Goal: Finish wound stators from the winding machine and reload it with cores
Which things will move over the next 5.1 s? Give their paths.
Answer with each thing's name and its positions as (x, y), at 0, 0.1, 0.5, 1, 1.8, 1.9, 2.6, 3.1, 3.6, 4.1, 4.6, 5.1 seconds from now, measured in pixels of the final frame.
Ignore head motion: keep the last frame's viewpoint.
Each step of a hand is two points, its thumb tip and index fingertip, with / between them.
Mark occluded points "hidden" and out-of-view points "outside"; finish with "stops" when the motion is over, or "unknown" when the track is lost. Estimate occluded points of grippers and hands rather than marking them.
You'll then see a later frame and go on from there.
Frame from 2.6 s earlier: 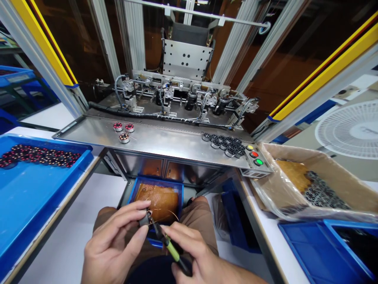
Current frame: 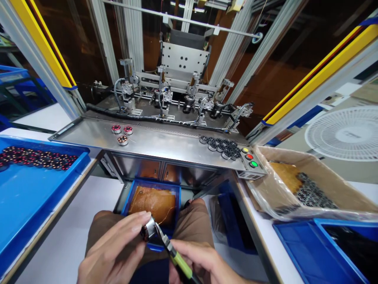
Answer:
copper-wound stator: (149, 229) (149, 229) (150, 227) (145, 225) (22, 237) (9, 221) outside hidden hidden hidden hidden hidden
green-handled cutting pliers: (176, 251) (176, 252) (176, 252) (185, 233) (168, 137) (165, 139) (162, 139) (159, 136) (162, 135) (168, 139) stops
copper-wound stator: (123, 140) (123, 140) (123, 140) (123, 140) (123, 140) (123, 140) (123, 140) (123, 140) (120, 138) (133, 210) (140, 226) (142, 219)
left hand: (138, 237)/(146, 225) (138, 238)/(146, 226) (143, 230)/(153, 219) (134, 232)/(144, 216) (30, 242)/(19, 215) (17, 224)/(2, 205) (11, 170)/(2, 167) (50, 144)/(42, 138) (125, 136)/(119, 129) (129, 219)/(110, 197) (139, 233)/(121, 206) (143, 230)/(127, 198)

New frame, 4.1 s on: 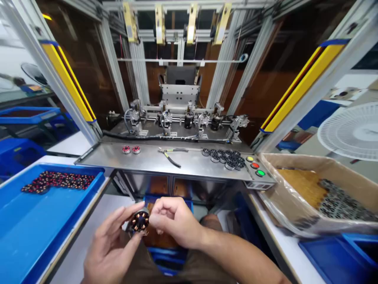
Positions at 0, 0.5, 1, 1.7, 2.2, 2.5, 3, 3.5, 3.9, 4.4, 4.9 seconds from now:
copper-wound stator: (140, 221) (146, 236) (149, 230) (154, 243) (158, 241) (157, 241) (157, 244) (158, 248) (153, 241) stops
left hand: (137, 229)/(122, 208) (146, 244)/(130, 216) (149, 241)/(135, 209) (157, 252)/(144, 217) (156, 251)/(153, 225) (164, 251)/(158, 230) (161, 248)/(155, 232) (163, 253)/(159, 236) (158, 245)/(151, 227) (161, 253)/(158, 233) (158, 245)/(155, 229)
right hand: (148, 216)/(153, 220) (179, 267)/(172, 250) (165, 280)/(160, 273) (168, 281)/(175, 275) (171, 240)/(179, 245) (172, 245)/(178, 251) (172, 232)/(175, 243) (174, 228)/(177, 239) (168, 246)/(173, 254) (173, 240)/(174, 249) (172, 246)/(168, 248)

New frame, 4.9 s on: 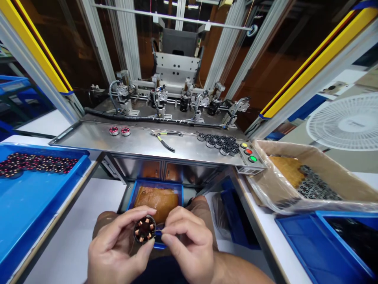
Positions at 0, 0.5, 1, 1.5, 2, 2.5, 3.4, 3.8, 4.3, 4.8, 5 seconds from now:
copper-wound stator: (145, 230) (148, 234) (154, 241) (155, 239) (155, 224) (154, 231) (160, 230) (157, 228) (155, 221) (150, 219) (159, 229)
left hand: (148, 232)/(145, 217) (160, 244)/(153, 219) (160, 253)/(158, 223) (162, 244)/(147, 230) (145, 235)/(161, 216) (140, 247)/(136, 230) (161, 240)/(153, 223) (157, 246)/(146, 220) (153, 229)/(160, 213) (149, 226)/(158, 212) (154, 235)/(165, 219)
right hand: (163, 233)/(159, 236) (161, 268)/(157, 231) (172, 261)/(166, 255) (174, 246)/(166, 243) (171, 231)/(165, 235) (171, 227)/(167, 236) (169, 219)/(171, 231) (171, 220)/(171, 229) (190, 249)/(167, 241) (181, 253)/(176, 230) (169, 255)/(168, 217)

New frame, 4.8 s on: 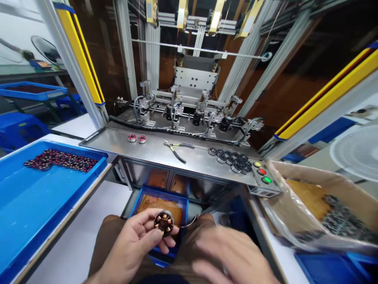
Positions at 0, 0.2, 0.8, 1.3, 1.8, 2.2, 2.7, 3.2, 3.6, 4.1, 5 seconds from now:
copper-wound stator: (164, 222) (173, 233) (175, 239) (173, 229) (174, 220) (181, 238) (177, 223) (168, 209) (170, 218) (175, 226) (174, 235)
left hand: (163, 228)/(171, 218) (168, 238)/(177, 226) (154, 229)/(166, 218) (160, 238)/(160, 217) (170, 233)/(170, 216) (171, 242)/(174, 211) (174, 234)/(169, 220) (164, 220)/(160, 210) (167, 228)/(163, 222) (171, 237)/(172, 212) (168, 245)/(177, 221)
right hand: (193, 261)/(189, 236) (182, 258)/(183, 222) (190, 232)/(187, 239) (189, 225)/(185, 234) (193, 223)/(188, 230) (190, 227)/(185, 231) (195, 219)/(191, 225) (177, 226)/(174, 235) (188, 222)/(171, 226) (183, 248)/(184, 231) (189, 235)/(195, 245)

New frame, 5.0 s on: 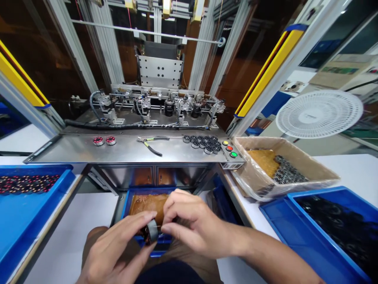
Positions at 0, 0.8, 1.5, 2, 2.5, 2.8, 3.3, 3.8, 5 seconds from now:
green-handled cutting pliers: (151, 143) (151, 143) (148, 145) (161, 148) (162, 246) (157, 250) (158, 246) (154, 248) (169, 239)
copper-wound stator: (151, 232) (128, 239) (101, 224) (108, 224) (130, 221) (127, 223) (126, 224) (126, 228) (133, 229)
left hand: (148, 243)/(151, 218) (127, 250)/(129, 231) (94, 228)/(97, 216) (109, 234)/(107, 213) (129, 228)/(127, 210) (127, 232)/(124, 213) (123, 232)/(123, 219) (120, 239)/(122, 228) (124, 241)/(127, 223)
right hand: (161, 229)/(169, 235) (152, 227)/(155, 230) (145, 155)/(147, 143) (163, 152)/(156, 150) (162, 279)/(151, 231) (162, 273)/(144, 232) (165, 262)/(144, 230) (164, 265)/(141, 231) (174, 263)/(154, 228)

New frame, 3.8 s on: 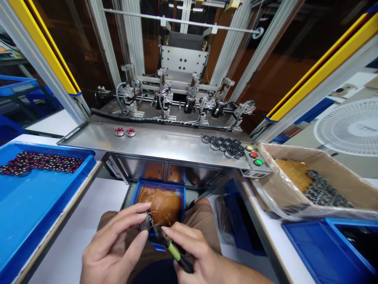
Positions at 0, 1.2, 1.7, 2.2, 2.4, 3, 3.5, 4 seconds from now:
green-handled cutting pliers: (172, 248) (189, 243) (187, 250) (184, 258) (183, 257) (185, 234) (159, 143) (154, 140)
copper-wound stator: (146, 222) (151, 224) (153, 227) (153, 229) (152, 228) (148, 226) (23, 225) (26, 176)
left hand: (139, 232)/(143, 221) (141, 234)/(148, 218) (141, 239)/(151, 227) (139, 236)/(148, 234) (140, 235)/(148, 233) (138, 237)/(144, 221) (28, 224)/(19, 209) (34, 175)/(28, 171)
right hand: (180, 267)/(161, 229) (190, 268)/(173, 227) unknown

